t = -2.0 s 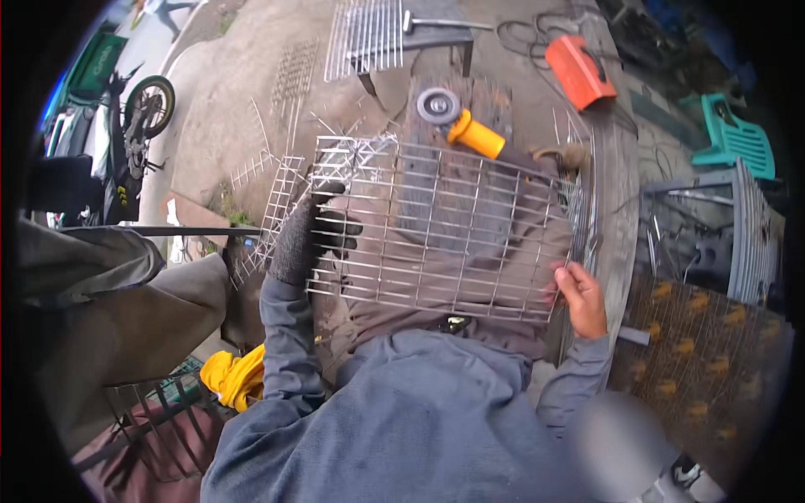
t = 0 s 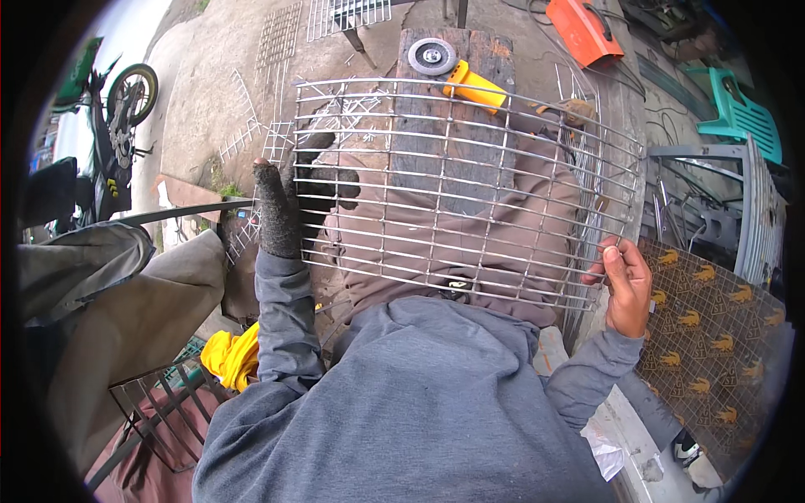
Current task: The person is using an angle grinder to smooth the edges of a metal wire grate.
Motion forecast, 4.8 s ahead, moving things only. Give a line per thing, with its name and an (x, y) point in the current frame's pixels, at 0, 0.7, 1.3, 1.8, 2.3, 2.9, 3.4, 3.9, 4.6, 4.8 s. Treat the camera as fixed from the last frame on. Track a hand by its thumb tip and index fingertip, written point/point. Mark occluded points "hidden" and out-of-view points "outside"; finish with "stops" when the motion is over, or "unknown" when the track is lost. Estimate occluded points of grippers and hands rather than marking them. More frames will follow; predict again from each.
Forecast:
rectangular metal wire grate: (463, 189) (438, 165) (441, 181) (457, 159) (449, 161) (427, 162) (343, 168) (294, 141) (447, 84) (447, 84)
yellow angle grinder: (477, 88) (477, 88) (477, 88) (477, 88) (477, 88) (477, 88) (483, 88) (469, 88) (562, 222) (545, 212)
left hand: (269, 180)/(255, 157) (272, 149)/(338, 140) (284, 148)/(323, 143) (297, 158)/(303, 141) (297, 155)/(304, 139) (279, 166)/(284, 150) (209, 188)/(220, 176) (182, 216)/(191, 200) (471, 189)/(474, 197) (500, 225)/(503, 218)
right hand: (612, 249)/(600, 245) (592, 228)/(586, 214) (583, 224)/(574, 220) (564, 222)/(560, 213) (561, 220)/(556, 212) (548, 210)/(543, 202) (509, 116)/(523, 92) (474, 120)/(493, 100) (544, 242)/(551, 236) (529, 240)/(538, 226)

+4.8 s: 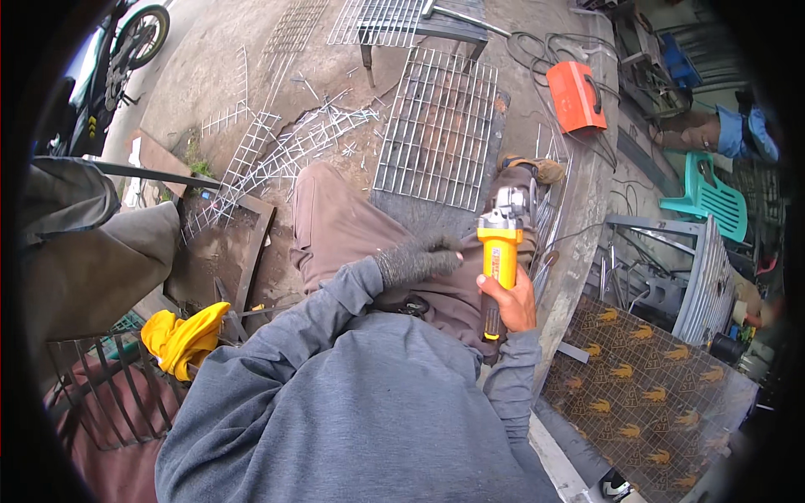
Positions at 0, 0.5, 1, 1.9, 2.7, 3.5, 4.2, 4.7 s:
yellow angle grinder: (501, 258) (433, 252) (418, 253) (448, 250) (584, 329) (585, 345) (585, 366) (554, 354)
left hand: (458, 262)/(460, 257) (432, 251)/(442, 264) (421, 248)/(443, 256) (459, 262)/(467, 239) (500, 386)/(510, 338) (482, 384)/(510, 353) (402, 162)/(375, 143) (403, 163)/(373, 145)
right hand: (482, 280)/(491, 269) (422, 276)/(415, 263) (404, 270)/(409, 273) (435, 284)/(468, 242) (596, 326)/(592, 289) (609, 342)/(598, 309) (599, 356)/(597, 335) (552, 346)/(554, 329)

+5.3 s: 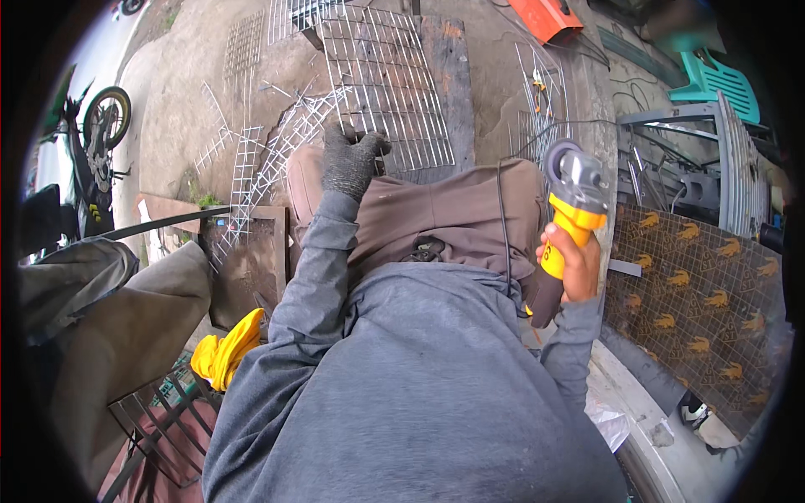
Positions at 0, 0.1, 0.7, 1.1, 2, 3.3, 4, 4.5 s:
rectangular metal wire grate: (389, 86) (383, 87) (409, 73) (410, 73) (418, 77) (416, 79) (417, 68) (418, 67)
yellow angle grinder: (566, 235) (560, 226) (521, 213) (506, 185) (514, 188) (504, 189) (498, 179) (492, 156)
left hand: (379, 134)/(358, 134) (376, 136)/(357, 136) (392, 118)/(370, 113) (396, 113)/(374, 109) (404, 123)/(384, 117) (410, 111)/(393, 108) stops
right hand: (551, 229)/(552, 225) (541, 217)/(544, 212) (504, 209)/(510, 203) (489, 189)/(500, 182) (498, 193)/(507, 186) (490, 198)/(505, 186) (484, 186)/(494, 173) (477, 165)/(487, 156)

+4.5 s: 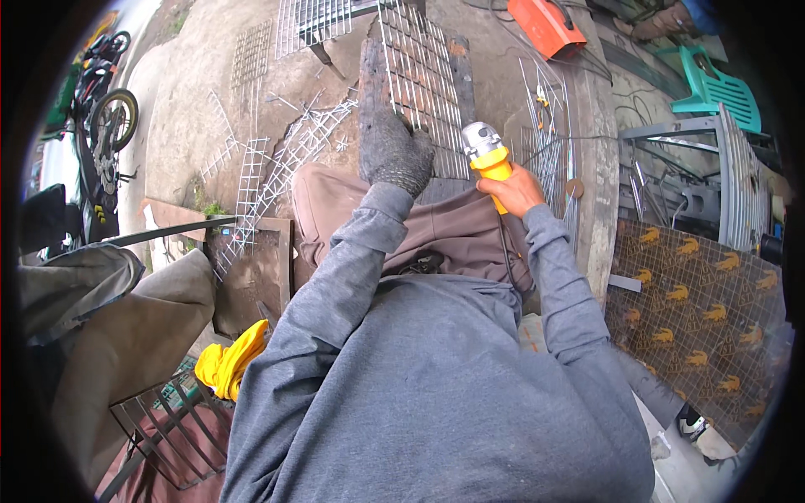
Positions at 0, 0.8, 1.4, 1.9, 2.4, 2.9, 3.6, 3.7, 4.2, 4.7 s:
rectangular metal wire grate: (424, 88) (423, 84) (424, 81) (423, 83) (424, 79) (422, 76) (423, 74) (422, 75) (425, 74) (428, 71)
yellow angle grinder: (496, 175) (485, 139) (481, 107) (481, 104) (478, 80) (469, 57) (472, 57) (473, 57) (482, 85) (493, 98)
left hand: (413, 133)/(397, 124) (413, 132)/(399, 127) (412, 137)/(400, 129) (414, 141)/(400, 134) (418, 141)/(406, 138) (420, 145)/(406, 140) (420, 144)/(407, 138) (421, 143)/(408, 138) (428, 136)/(412, 127) (430, 134)/(413, 126)
right hand: (481, 184)/(491, 174) (471, 147)/(483, 141) (467, 115)/(481, 115) (467, 113)/(480, 114) (464, 87)/(477, 92) (456, 64)/(472, 69) (459, 66)/(475, 68) (461, 67)/(477, 71) (471, 95)/(486, 94) (477, 107)/(489, 110)

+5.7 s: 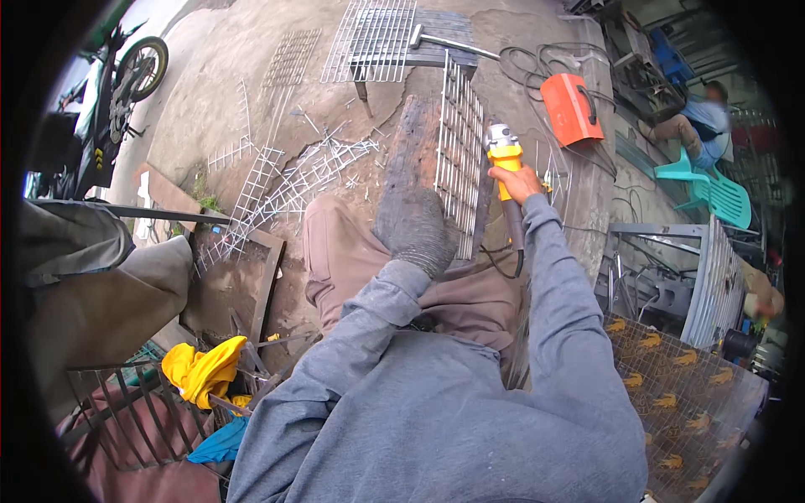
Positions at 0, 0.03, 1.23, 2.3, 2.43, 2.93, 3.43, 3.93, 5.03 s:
rectangular metal wire grate: (460, 153) (454, 156) (416, 179) (447, 171) (431, 179) (424, 183) (434, 177) (440, 175) (435, 168)
yellow angle grinder: (507, 165) (504, 166) (507, 220) (512, 223) (510, 223) (516, 232) (512, 283) (507, 279) (493, 227)
left hand: (446, 218)/(431, 207) (443, 217)/(427, 206) (398, 181)/(380, 152) (439, 169)/(421, 140) (424, 177)/(399, 150) (416, 187)/(395, 165) (420, 185)/(402, 170) (430, 186)/(412, 171) (429, 188)/(410, 170)
right hand: (493, 172)/(504, 175) (491, 173)/(502, 176) (494, 226)/(501, 218) (499, 227)/(504, 224) (497, 228)/(505, 223) (500, 242)/(512, 232) (496, 290)/(509, 274) (489, 288)/(504, 271) (478, 234)/(495, 226)

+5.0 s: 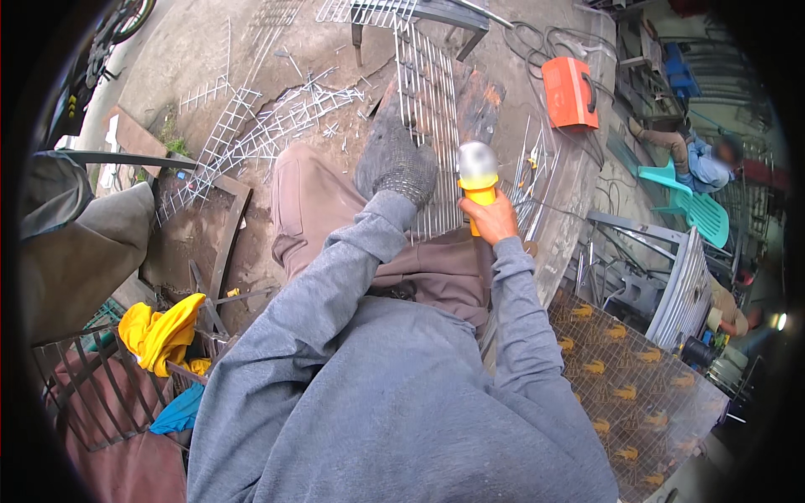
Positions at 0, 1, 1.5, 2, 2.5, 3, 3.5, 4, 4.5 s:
yellow angle grinder: (479, 197) (476, 139) (475, 111) (478, 86) (477, 96) (475, 143) (479, 191) (479, 203) (488, 195)
right hand: (463, 202)/(480, 196) (458, 143)/(478, 142) (456, 117)/(479, 117) (459, 89)/(479, 94) (461, 101)/(480, 100) (463, 148)/(483, 141) (465, 201)/(487, 190) (465, 214)/(483, 205) (468, 200)/(485, 192)

